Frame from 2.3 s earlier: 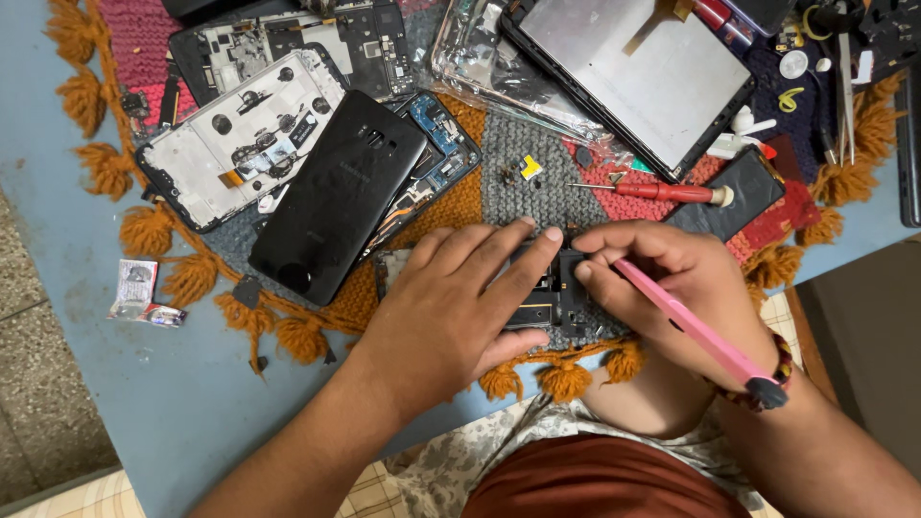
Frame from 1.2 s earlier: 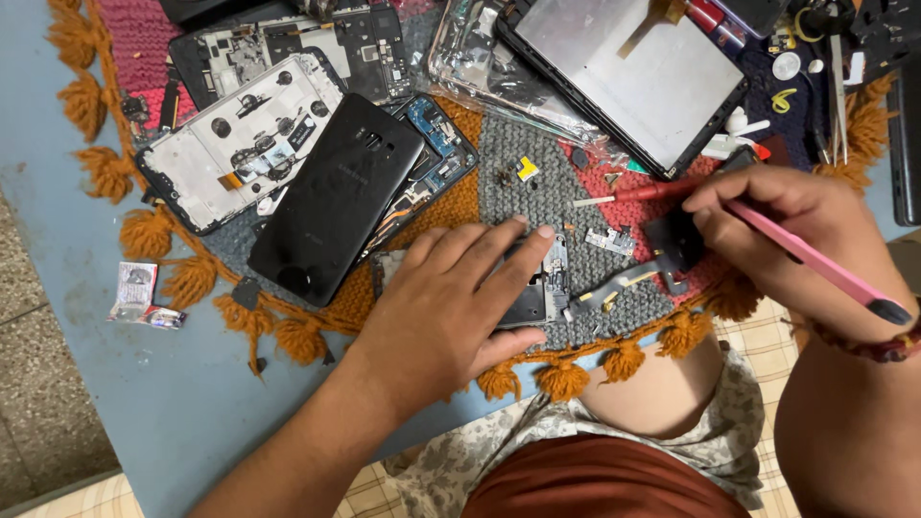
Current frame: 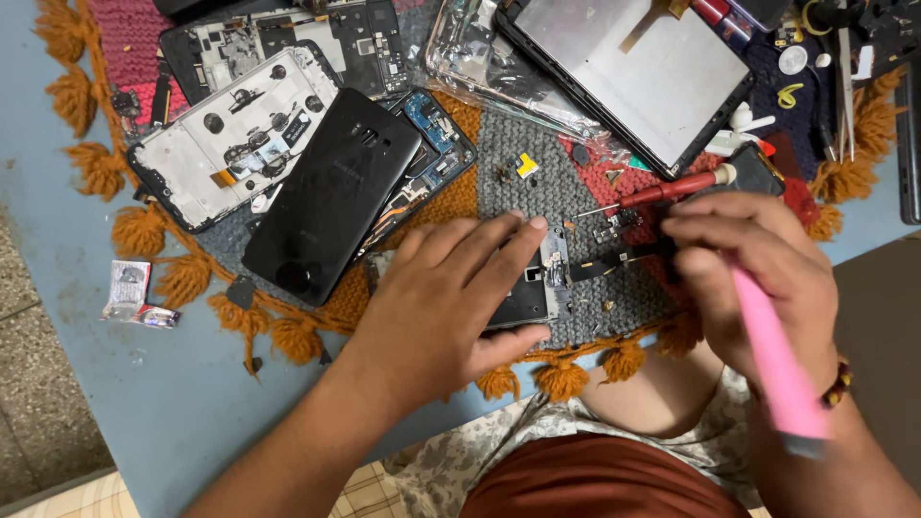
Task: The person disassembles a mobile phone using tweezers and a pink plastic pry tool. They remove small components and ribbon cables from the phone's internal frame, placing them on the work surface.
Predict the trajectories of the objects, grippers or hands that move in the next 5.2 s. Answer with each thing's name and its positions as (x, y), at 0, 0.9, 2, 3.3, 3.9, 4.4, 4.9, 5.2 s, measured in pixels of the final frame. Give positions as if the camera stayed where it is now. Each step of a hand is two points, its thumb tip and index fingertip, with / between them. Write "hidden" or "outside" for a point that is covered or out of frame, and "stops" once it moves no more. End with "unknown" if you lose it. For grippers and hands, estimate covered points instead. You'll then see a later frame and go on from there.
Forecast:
pink utility knife: (773, 350) (795, 295) (655, 397) (609, 387) (663, 384) (605, 385) (587, 367) (589, 360)
right hand: (683, 260)/(677, 229) (911, 268)/(757, 293) (577, 347)/(592, 339) (564, 352)/(567, 341) (593, 337)/(604, 328) (557, 306)/(561, 275) (554, 283)/(565, 267) (557, 276)/(568, 260)

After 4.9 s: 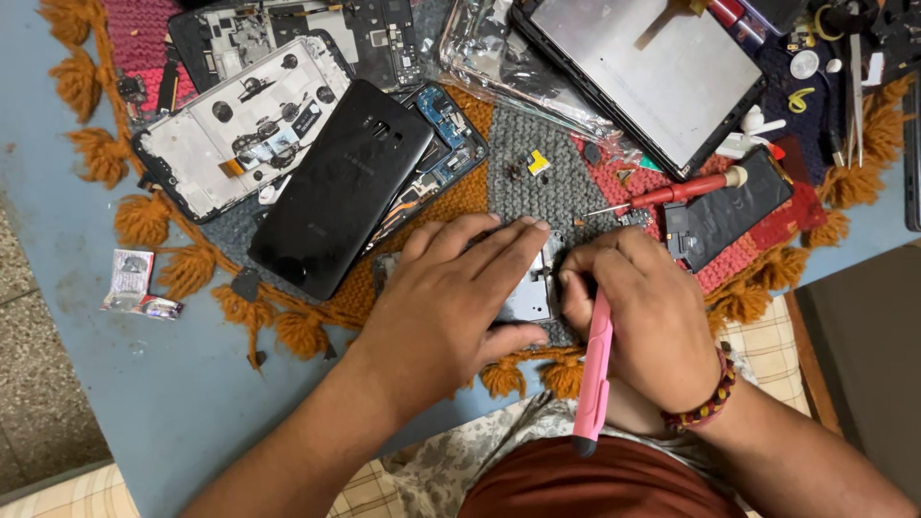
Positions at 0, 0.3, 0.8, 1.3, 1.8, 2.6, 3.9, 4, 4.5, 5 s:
pink utility knife: (594, 367) (596, 360) (644, 347) (758, 329) (742, 324) (808, 385) (733, 335) (730, 337) (722, 332) (699, 365)
left hand: (543, 337)/(540, 227) (544, 337)/(541, 226) (545, 335)/(538, 226) (544, 338)/(536, 226) (546, 339)/(536, 227) (545, 342)/(539, 230) (547, 344)/(552, 244) (548, 344)/(552, 242) (548, 343)/(544, 233) (544, 340)/(542, 232)
right hand: (563, 282)/(575, 265) (566, 274)/(578, 258) (598, 255)/(612, 251) (729, 227)/(744, 231) (719, 226)/(737, 230) (727, 267)/(725, 256) (626, 298)/(645, 294) (624, 299)/(641, 296) (620, 298)/(635, 290) (609, 340)/(620, 328)

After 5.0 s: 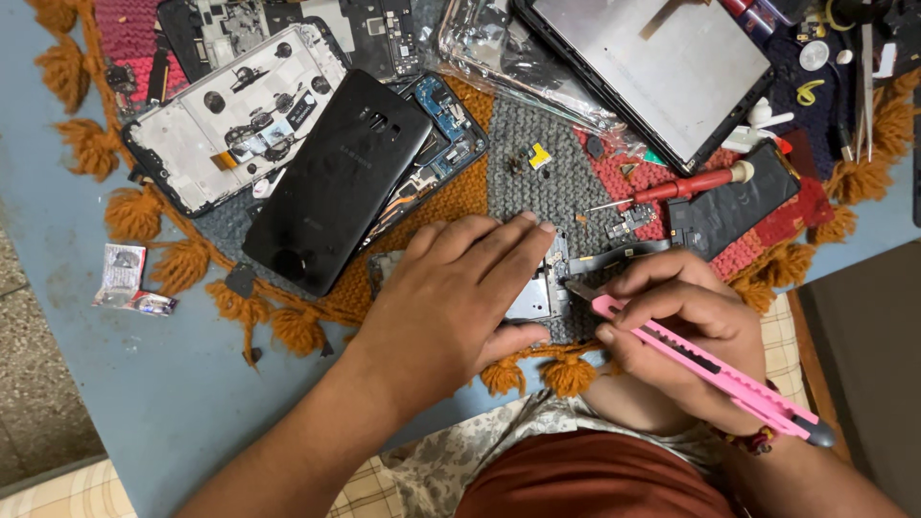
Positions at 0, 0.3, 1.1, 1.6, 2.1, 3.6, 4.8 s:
pink utility knife: (702, 364) (705, 353) (705, 342) (668, 368) (641, 383) (689, 371) (611, 346)
left hand: (547, 338)/(545, 229) (548, 339)/(547, 230) (554, 338)/(540, 224) (559, 338)/(538, 226) (557, 341)/(539, 229) (564, 337)/(547, 258) (557, 343)/(540, 255)
right hand: (611, 339)/(622, 326) (609, 328)/(642, 319) (615, 298)/(645, 295) (596, 307)/(625, 313) (583, 305)/(615, 320) (626, 289)/(627, 279) (560, 274)/(567, 256)

